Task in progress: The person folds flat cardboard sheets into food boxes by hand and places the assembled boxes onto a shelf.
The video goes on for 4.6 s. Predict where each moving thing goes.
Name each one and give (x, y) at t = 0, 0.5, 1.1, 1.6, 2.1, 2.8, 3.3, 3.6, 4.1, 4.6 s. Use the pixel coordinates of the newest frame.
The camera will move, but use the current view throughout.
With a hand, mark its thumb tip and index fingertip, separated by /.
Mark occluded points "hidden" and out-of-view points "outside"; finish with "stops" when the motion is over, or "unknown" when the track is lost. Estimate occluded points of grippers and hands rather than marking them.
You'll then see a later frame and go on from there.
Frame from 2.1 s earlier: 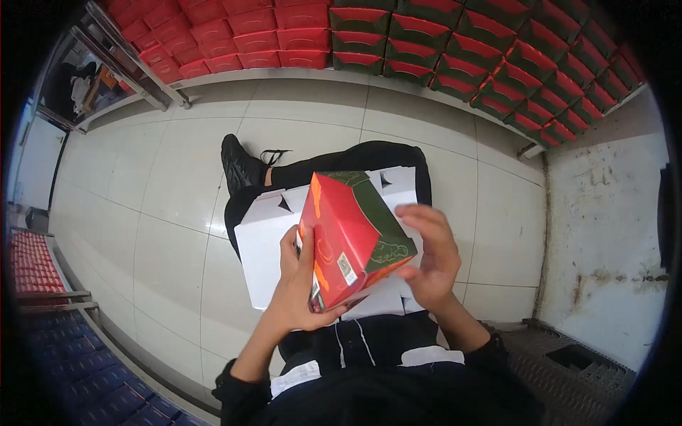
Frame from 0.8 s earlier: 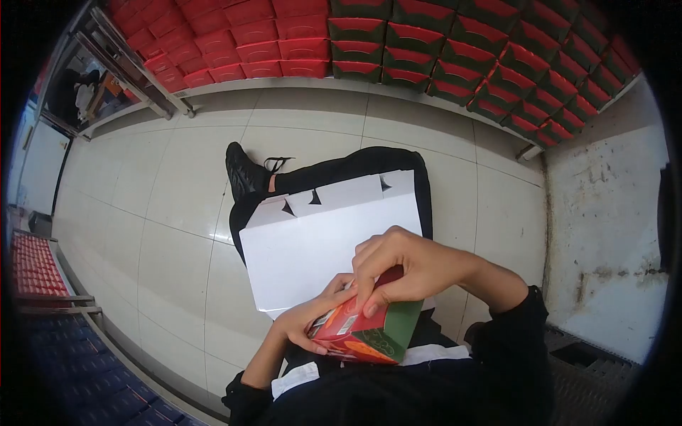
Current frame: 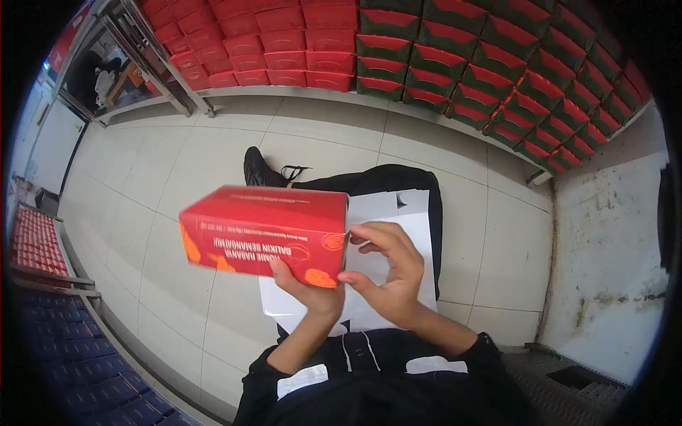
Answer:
red and green cardboard food box: (266, 234) (252, 268) (242, 272) (230, 247) (269, 238) (274, 246) (271, 229) (328, 194) (332, 204) (386, 192)
left hand: (272, 262)/(285, 227) (306, 277)/(311, 233) (288, 277)/(289, 230) (239, 285)/(248, 236) (234, 283)/(254, 239) (229, 285)/(251, 234) (233, 265)/(268, 215) (345, 264)/(278, 202) (333, 260)/(316, 206) (361, 278)/(330, 200)
right hand: (341, 266)/(354, 233) (342, 246)/(342, 246) (328, 254)/(332, 252) (315, 277)/(315, 263) (319, 274)/(305, 267) (338, 263)/(326, 263) (351, 245)/(344, 241) (439, 188)/(437, 179) (387, 210)/(390, 193) (406, 212)/(404, 180)

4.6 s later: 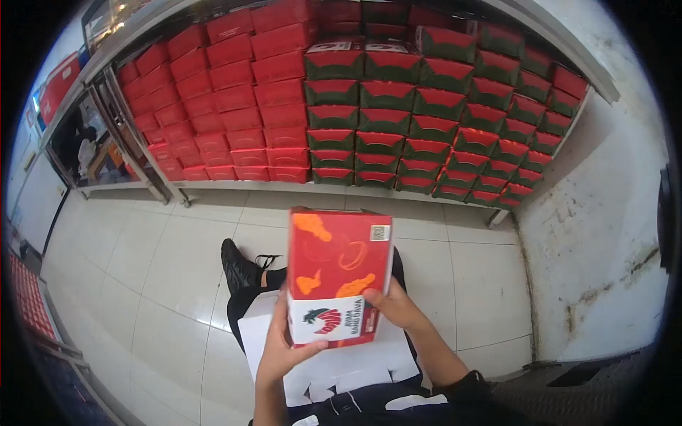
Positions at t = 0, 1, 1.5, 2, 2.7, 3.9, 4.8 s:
red and green cardboard food box: (338, 277) (390, 34) (391, 36) hidden hidden hidden hidden
red and green cardboard food box with white inside: (336, 360) (336, 360) (336, 360) (336, 360) (313, 335) (306, 330) (257, 310)
left hand: (329, 346)/(296, 288) (264, 293)/(278, 262) (271, 331)/(274, 314) (310, 333)/(310, 324) (318, 325)/(314, 315) (329, 312)/(323, 300) (295, 321)/(298, 303)
right hand: (358, 289)/(355, 262) (400, 54)/(364, 25) (325, 312)/(324, 283) (337, 309)/(332, 283) (344, 308)/(334, 293) (343, 299)/(333, 288) (332, 326)/(319, 320)

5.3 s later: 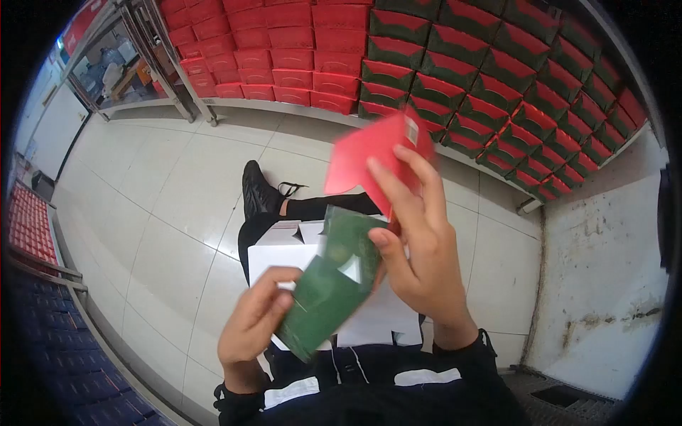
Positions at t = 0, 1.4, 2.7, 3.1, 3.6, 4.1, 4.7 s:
red and green cardboard food box with white inside: (357, 234) (231, 232) (268, 224) (273, 185) (274, 195) (274, 208) (337, 272)
left hand: (287, 294)/(292, 268) (228, 277)/(156, 229) (343, 264)/(346, 248) (281, 260)/(262, 224) (297, 253)/(264, 233) (307, 255)/(293, 238) (287, 262)/(282, 253)
right hand: (367, 229)/(377, 187) (353, 255)/(350, 192) (349, 251)/(348, 244) (333, 272)/(325, 240) (358, 244)/(356, 219) (328, 260)/(328, 224) (325, 290)/(319, 275)

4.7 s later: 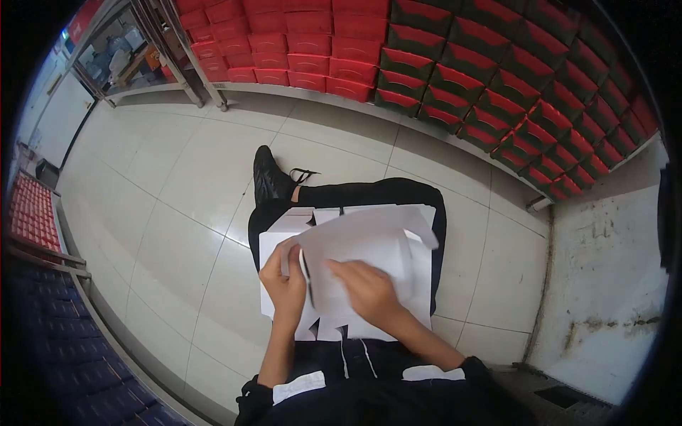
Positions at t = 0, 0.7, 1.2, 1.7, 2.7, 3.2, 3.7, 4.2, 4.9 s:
red and green cardboard food box with white inside: (360, 261) (354, 281) (349, 298) (351, 296) (353, 288) (350, 286) (337, 288) (346, 295) (349, 290)
left hand: (303, 249)/(297, 241) (303, 290)/(293, 270) (287, 309)/(291, 285) (307, 285)/(301, 265) (332, 263)/(333, 257) (312, 275)/(289, 260) (324, 278)/(317, 254) (330, 294)/(331, 285) (331, 295)/(337, 278)
right hand: (342, 279)/(336, 264) (407, 299)/(410, 260) (401, 321)/(402, 278) (389, 285)/(403, 261) (380, 260)/(380, 257) (357, 261)/(361, 259) (385, 261)/(381, 248) (360, 288)/(364, 283) (345, 298)/(343, 293)

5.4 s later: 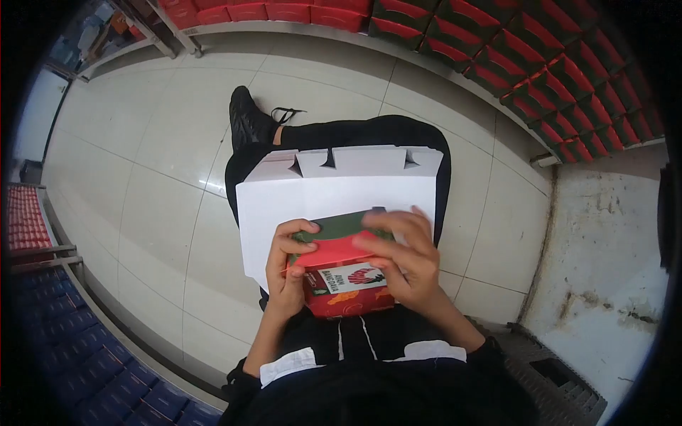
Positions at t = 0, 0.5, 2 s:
red and green cardboard food box with white inside: (344, 264) (348, 238) (325, 209)
left hand: (304, 274)/(317, 250) (335, 271)/(302, 197) (248, 225)/(260, 199)
right hand: (364, 265)/(361, 233) (373, 271)/(342, 196) (369, 194)/(365, 165)

